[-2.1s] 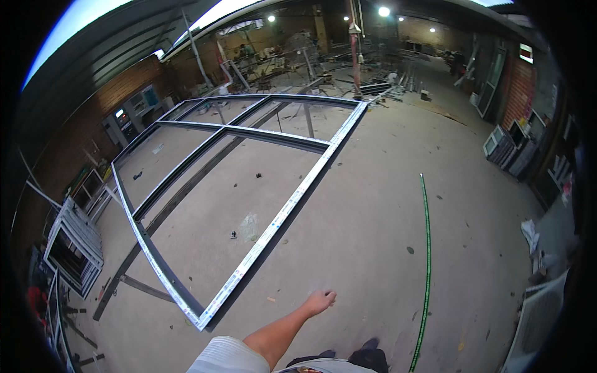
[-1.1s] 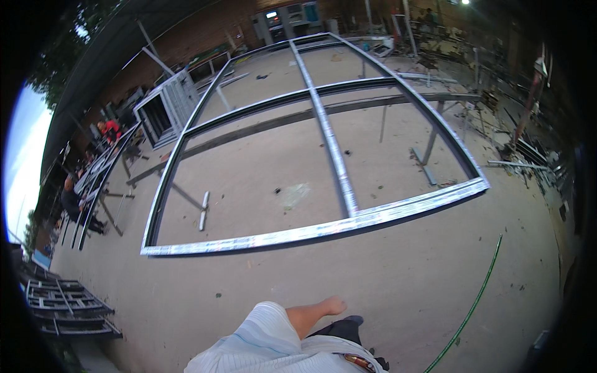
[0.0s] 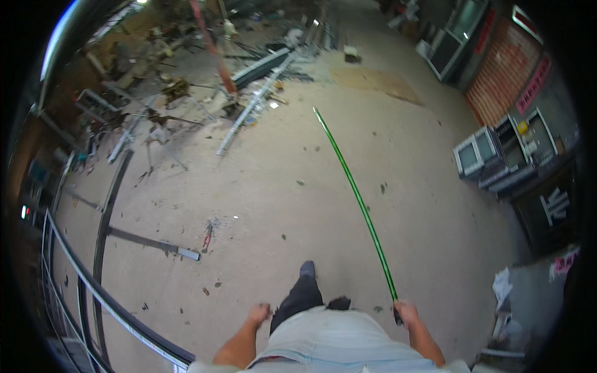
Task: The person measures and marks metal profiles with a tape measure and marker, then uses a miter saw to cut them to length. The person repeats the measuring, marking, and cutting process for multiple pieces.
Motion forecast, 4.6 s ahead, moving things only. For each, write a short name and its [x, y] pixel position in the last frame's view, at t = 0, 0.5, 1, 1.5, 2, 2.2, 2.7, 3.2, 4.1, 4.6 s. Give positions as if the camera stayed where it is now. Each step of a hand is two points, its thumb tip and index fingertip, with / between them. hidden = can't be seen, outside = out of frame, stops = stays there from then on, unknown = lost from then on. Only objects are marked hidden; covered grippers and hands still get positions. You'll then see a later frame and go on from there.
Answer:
green tape measure: [365, 213] [371, 134] [369, 79] [367, 62] [363, 43] [359, 29] [357, 28] [352, 27] [346, 22] [347, 33]
left hand: [268, 305]/[270, 309] [282, 175]/[284, 181] [298, 155]/[300, 161] [307, 61]/[308, 65] [311, 68]/[312, 71] [311, 55]/[312, 58] [309, 43]/[310, 46] [303, 34]/[304, 38] [304, 25]/[305, 28] [315, 34]/[316, 37]
right hand: [394, 303]/[392, 308] [394, 210]/[392, 214] [395, 124]/[395, 127] [386, 88]/[385, 90] [379, 58]/[378, 59] [373, 44]/[373, 45] [363, 39]/[363, 40] [357, 36]/[357, 37] [349, 28]/[349, 29] [350, 39]/[349, 39]

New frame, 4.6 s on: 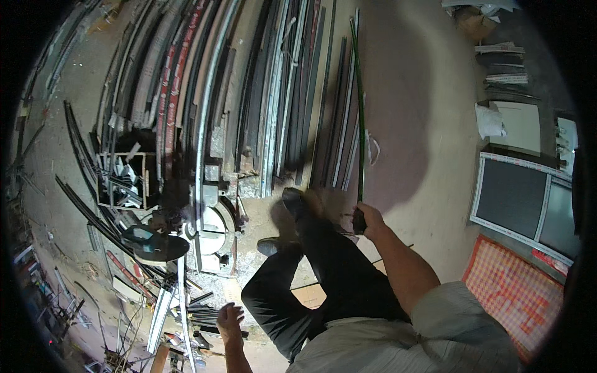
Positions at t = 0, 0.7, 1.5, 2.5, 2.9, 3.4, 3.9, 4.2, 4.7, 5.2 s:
green tape measure: [361, 117] [345, 117] [330, 127] [331, 116] [330, 123] [336, 116] [333, 114] [335, 116] [346, 118] [339, 113]
left hand: [228, 306]/[233, 304] [245, 252]/[245, 250] [213, 299]/[214, 296] [207, 298]/[209, 296] [209, 298]/[209, 295] [209, 296]/[211, 294] [212, 295]/[213, 292] [211, 294]/[210, 292] [207, 295]/[206, 292] [207, 297]/[207, 295]
right hand: [358, 201]/[355, 207] [335, 182]/[332, 186] [321, 189]/[319, 193] [316, 188]/[315, 190] [317, 188]/[315, 190] [318, 187]/[317, 189] [317, 186]/[316, 188] [322, 186]/[320, 188] [331, 189]/[329, 192] [325, 186]/[324, 188]

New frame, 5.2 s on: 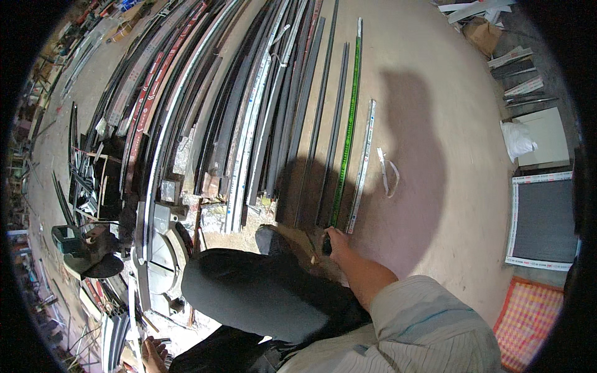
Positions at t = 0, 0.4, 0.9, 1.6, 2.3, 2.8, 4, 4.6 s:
green tape measure: [351, 129] [357, 129] [338, 134] [317, 116] [301, 144] [306, 120] [312, 135] [315, 118]
short gray metal profile with white film: [300, 117] [300, 117] [300, 117] [300, 117] [300, 117] [300, 117] [292, 131] [299, 109]
left hand: [146, 338]/[151, 335] [150, 336]/[154, 333] [144, 338]/[151, 336] [148, 335]/[155, 335] [146, 338]/[154, 336] [147, 334]/[155, 334] [151, 319]/[159, 319] [245, 228]/[249, 230]
right hand: [331, 228]/[330, 230] [335, 227]/[332, 230] [321, 223]/[319, 226] [290, 214]/[287, 218] [285, 219]/[283, 222] [288, 218]/[285, 222] [294, 209]/[287, 217] [292, 211]/[285, 220]

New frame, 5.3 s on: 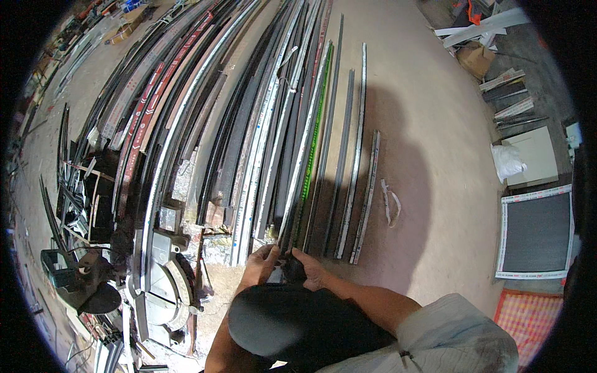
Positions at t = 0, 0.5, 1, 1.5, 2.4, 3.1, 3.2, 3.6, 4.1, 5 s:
green tape measure: [314, 145] [311, 139] [328, 144] [337, 134] [337, 120] [323, 109] [318, 111] [304, 96] [279, 107] [263, 110]
long metal profile with white film: [170, 135] [170, 135] [170, 135] [170, 135] [170, 135] [170, 135] [170, 135] [170, 135] [170, 135] [179, 125]
left hand: [278, 248]/[279, 248] [284, 246]/[282, 249] [285, 247]/[274, 245] [285, 253]/[272, 252] [274, 255]/[263, 251] [291, 250]/[274, 245] [293, 246]/[280, 239] [293, 241]/[288, 231] [164, 222]/[150, 210] [169, 228]/[161, 226]
right hand: [293, 246]/[284, 256] [296, 249]/[286, 258] [312, 250]/[301, 257] [319, 247]/[308, 256] [320, 252]/[311, 250] [320, 250]/[314, 252] [320, 250]/[313, 251] [324, 247]/[320, 250] [318, 252]/[314, 256] [309, 254]/[304, 257]

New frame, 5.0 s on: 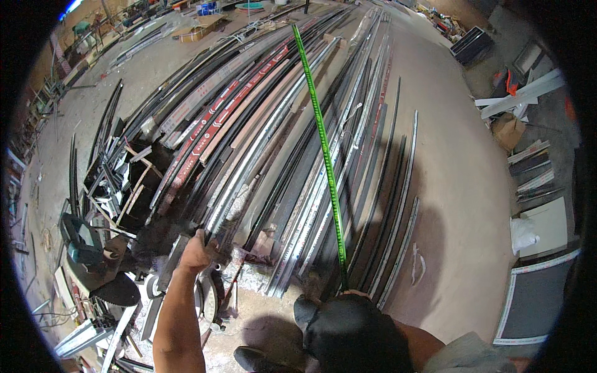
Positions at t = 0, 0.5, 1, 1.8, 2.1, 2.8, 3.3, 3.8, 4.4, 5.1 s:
green tape measure: [326, 157] [308, 153] [294, 152] [162, 351] [181, 351] [192, 331] [187, 329] [182, 330] [185, 330] [192, 324]
long metal profile with white film: [257, 149] [253, 185] [212, 259] [172, 344] [184, 341] [190, 332] [186, 347] [183, 351] [181, 354] [193, 338]
left hand: [214, 243]/[204, 237] [201, 303]/[190, 300] [180, 338]/[168, 333] outside outside outside outside outside outside [172, 367]/[184, 367]
right hand: [339, 298]/[331, 300] [340, 288]/[335, 290] [359, 283]/[356, 285] [271, 296]/[287, 289] [251, 287]/[261, 281] [255, 269]/[266, 264] [248, 265]/[260, 260] [238, 267]/[250, 263] stops

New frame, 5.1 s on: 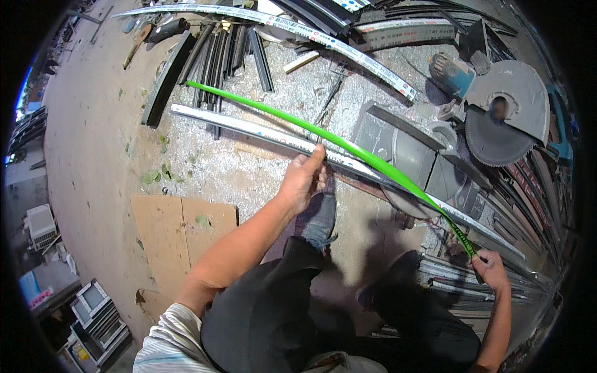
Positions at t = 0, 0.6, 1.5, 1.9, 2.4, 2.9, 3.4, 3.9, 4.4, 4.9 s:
green tape measure: [359, 154] [350, 138] [365, 153] [366, 146] [336, 116] [291, 128] [305, 127] [317, 131] [315, 131] [343, 141]
long metal profile with white film: [359, 169] [335, 144] [360, 150] [350, 142] [323, 131] [306, 125] [313, 126] [313, 126] [335, 130] [392, 154]
left hand: [320, 146]/[318, 161] [261, 112]/[261, 130] [196, 92]/[196, 103] [228, 101]/[232, 114] [278, 107]/[276, 125] [265, 109]/[268, 123] [300, 136]/[294, 126] [315, 145]/[315, 115] [299, 130]/[301, 124] [295, 131]/[302, 118]
right hand: [472, 257]/[472, 265] [482, 253]/[483, 263] [479, 262]/[478, 267] [479, 260]/[480, 267] [470, 249]/[472, 256] [438, 209]/[442, 216] [431, 189]/[434, 196] [430, 189]/[431, 193] [426, 187]/[431, 193] [418, 183]/[422, 186]

